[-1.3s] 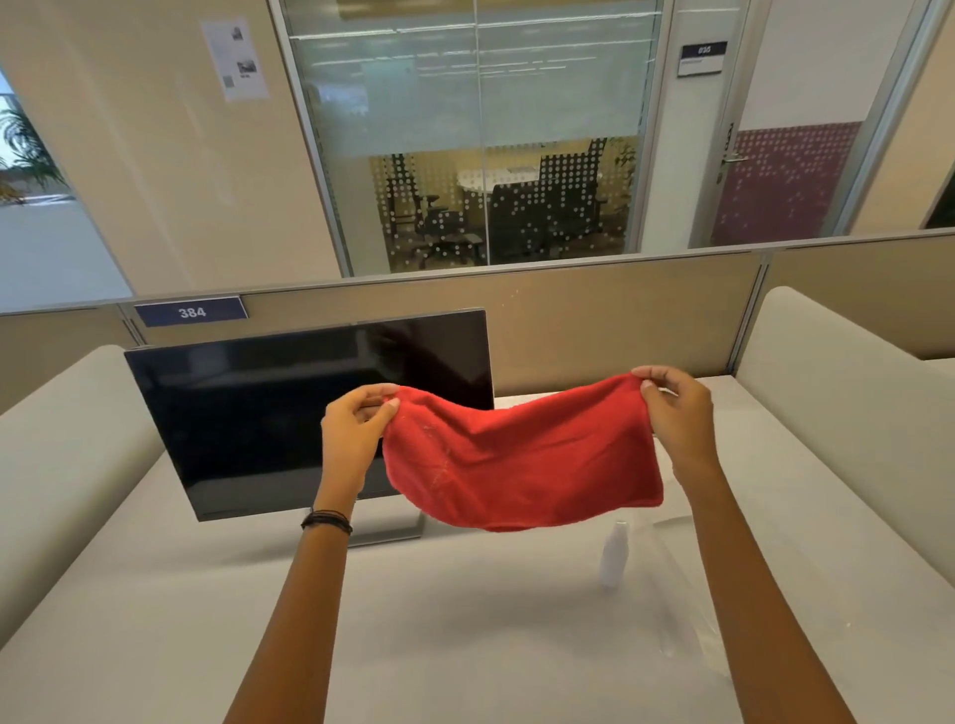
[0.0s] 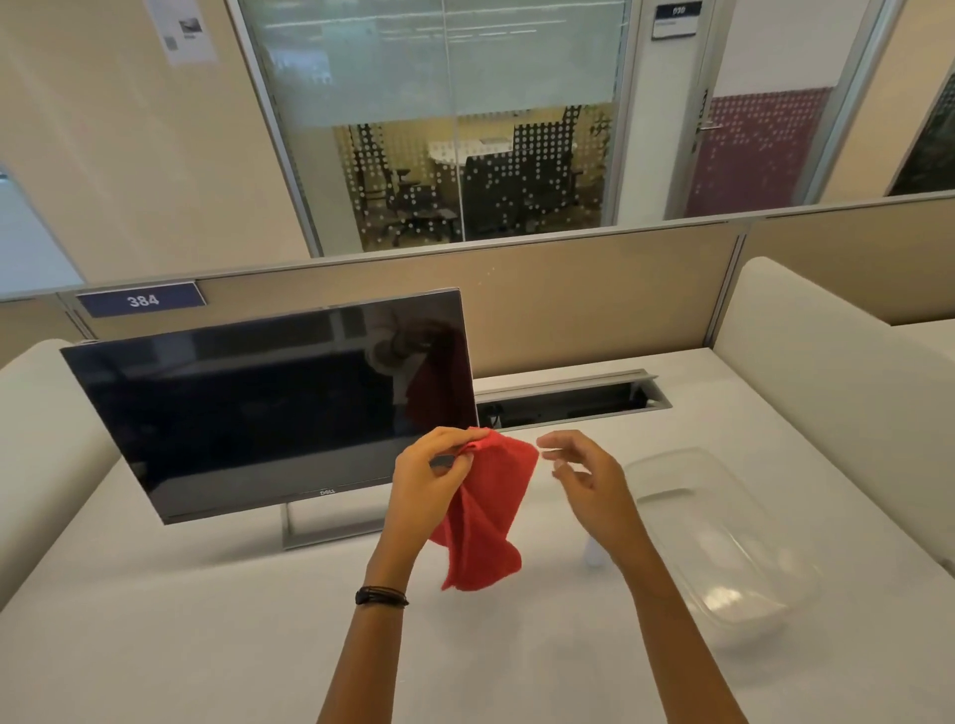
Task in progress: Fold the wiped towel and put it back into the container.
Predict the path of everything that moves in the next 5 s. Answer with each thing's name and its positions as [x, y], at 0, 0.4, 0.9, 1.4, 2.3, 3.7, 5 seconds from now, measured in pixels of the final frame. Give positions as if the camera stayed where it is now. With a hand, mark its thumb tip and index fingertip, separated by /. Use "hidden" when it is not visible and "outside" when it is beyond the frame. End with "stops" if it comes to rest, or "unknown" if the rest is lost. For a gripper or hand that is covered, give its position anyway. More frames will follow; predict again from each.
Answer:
red towel: [485, 505] [472, 528] [458, 509] [509, 532] [485, 503] [579, 517] [726, 489]
left hand: [469, 449]/[476, 429] [447, 446]/[466, 431] [408, 449]/[430, 429] [485, 512]/[496, 451] [450, 428]/[458, 419] [503, 465]/[525, 475] [639, 476]/[661, 465]
right hand: [547, 457]/[535, 442] [564, 501]/[533, 481] [541, 496]/[536, 483] [526, 449]/[530, 421] [545, 512]/[545, 498] [607, 479]/[616, 453] [783, 483]/[774, 471]

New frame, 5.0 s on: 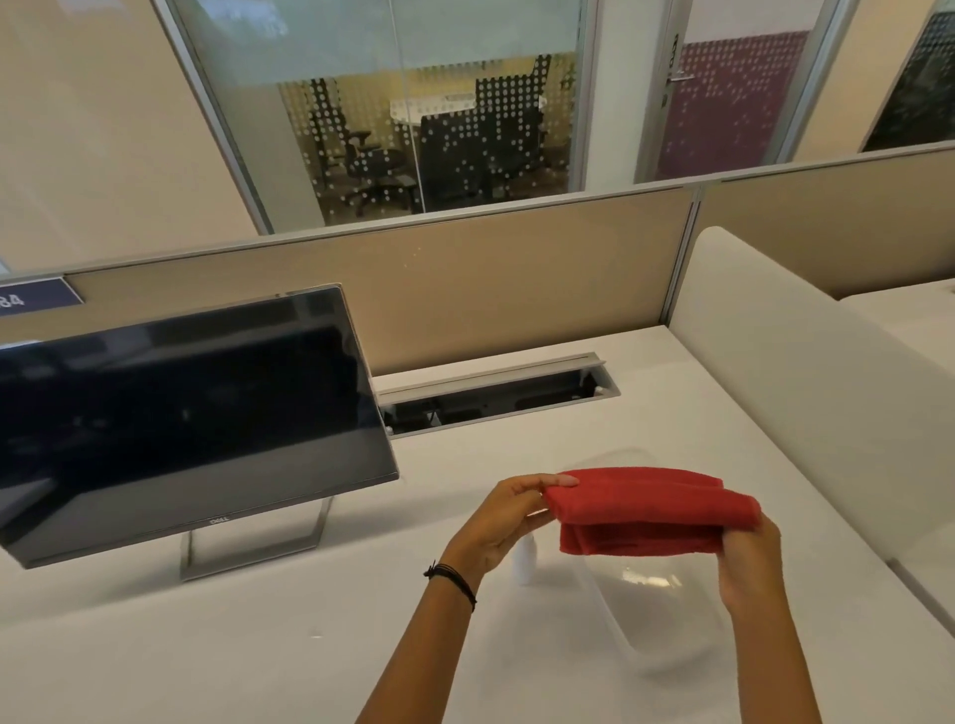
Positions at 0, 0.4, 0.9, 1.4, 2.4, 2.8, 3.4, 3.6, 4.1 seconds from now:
red towel: [649, 511] [632, 509] [616, 507] stops
small white spray bottle: [524, 558] [524, 558] [524, 558] [524, 558] [505, 572] [608, 506] [660, 579] [660, 590] [653, 603]
left hand: [556, 496]/[579, 484] [586, 498]/[583, 478] [582, 490]/[588, 466] [460, 538]/[469, 521] [445, 666]/[417, 584] stops
right hand: [714, 499]/[703, 489] [686, 490]/[668, 466] [663, 498]/[646, 463] [589, 518]/[568, 491] [488, 584]/[499, 567] [587, 520]/[607, 491] [648, 592]/[665, 561] [648, 597]/[661, 576] [645, 604]/[660, 598]

